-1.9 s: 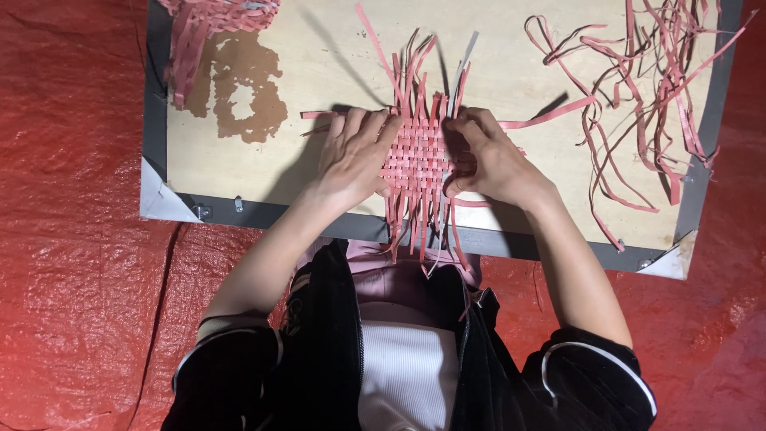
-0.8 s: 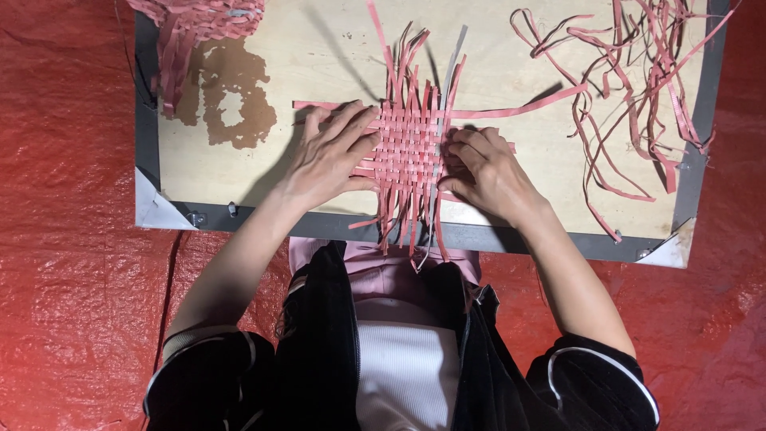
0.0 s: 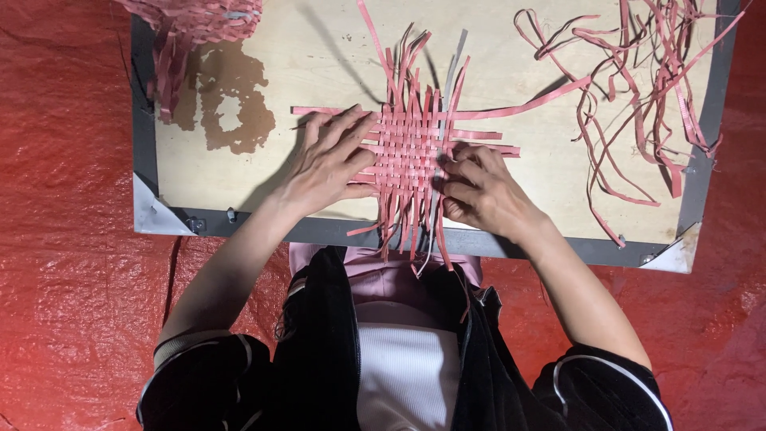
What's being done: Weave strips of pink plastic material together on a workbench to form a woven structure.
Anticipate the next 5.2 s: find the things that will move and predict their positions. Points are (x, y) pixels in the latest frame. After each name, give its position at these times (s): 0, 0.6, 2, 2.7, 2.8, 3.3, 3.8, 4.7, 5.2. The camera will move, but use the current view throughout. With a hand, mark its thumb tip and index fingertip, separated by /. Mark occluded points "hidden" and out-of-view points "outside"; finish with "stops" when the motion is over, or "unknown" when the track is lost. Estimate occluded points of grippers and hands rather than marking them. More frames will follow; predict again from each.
left hand: (375, 189)/(365, 161) (375, 194)/(370, 162) (397, 199)/(391, 198) (371, 180)/(367, 185) (371, 182)/(367, 186) (376, 186)/(363, 187) (393, 165)/(392, 159) (396, 164)/(403, 143) (398, 168)/(404, 146)
right hand: (445, 195)/(444, 195) (441, 195)/(444, 195) (419, 206)/(433, 189) (425, 203)/(429, 178) (424, 203)/(429, 181) (426, 200)/(433, 180) (426, 202)/(428, 166) (427, 197)/(427, 148) (427, 199)/(429, 144)

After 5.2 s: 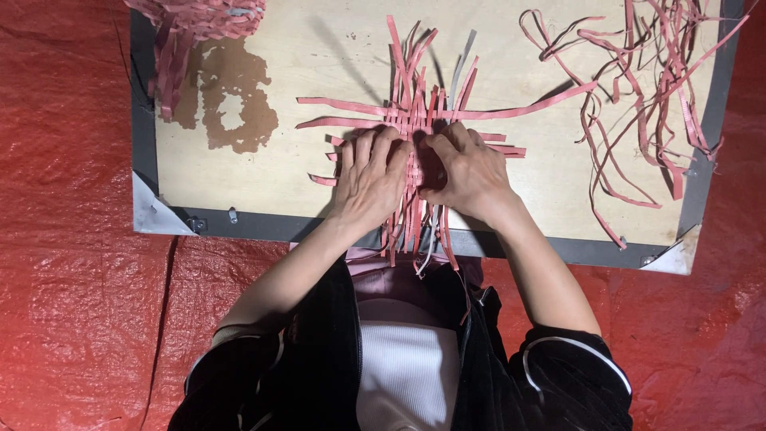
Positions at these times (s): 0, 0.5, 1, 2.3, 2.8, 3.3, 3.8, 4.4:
left hand: (400, 168)/(406, 146) (399, 159)/(398, 125) (403, 151)/(395, 121) (408, 142)/(402, 114) (406, 142)/(402, 114) (406, 138)/(399, 108) (355, 135)/(369, 129) (358, 174)/(368, 164)
right hand: (429, 200)/(431, 144) (425, 197)/(432, 125) (423, 195)/(432, 129) (422, 197)/(424, 116) (418, 195)/(440, 118) (418, 193)/(437, 113) (421, 192)/(428, 113) (422, 193)/(427, 118)

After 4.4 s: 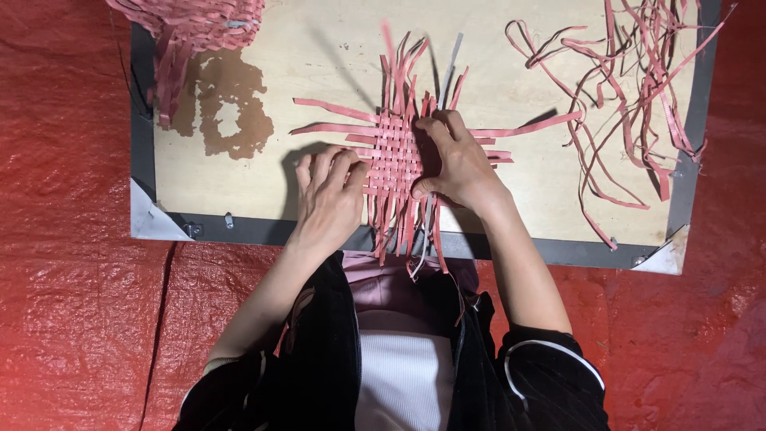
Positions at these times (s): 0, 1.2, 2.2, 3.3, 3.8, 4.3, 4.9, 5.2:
left hand: (353, 181)/(363, 170) (370, 201)/(370, 175) (382, 159)/(391, 130) (432, 174)/(419, 130) (428, 174)/(422, 126) (429, 174)/(428, 125) stops
right hand: (416, 199)/(420, 126) (416, 203)/(418, 132) (414, 202)/(417, 128) (419, 198)/(437, 121) (444, 198)/(453, 136) (442, 200)/(443, 132) stops

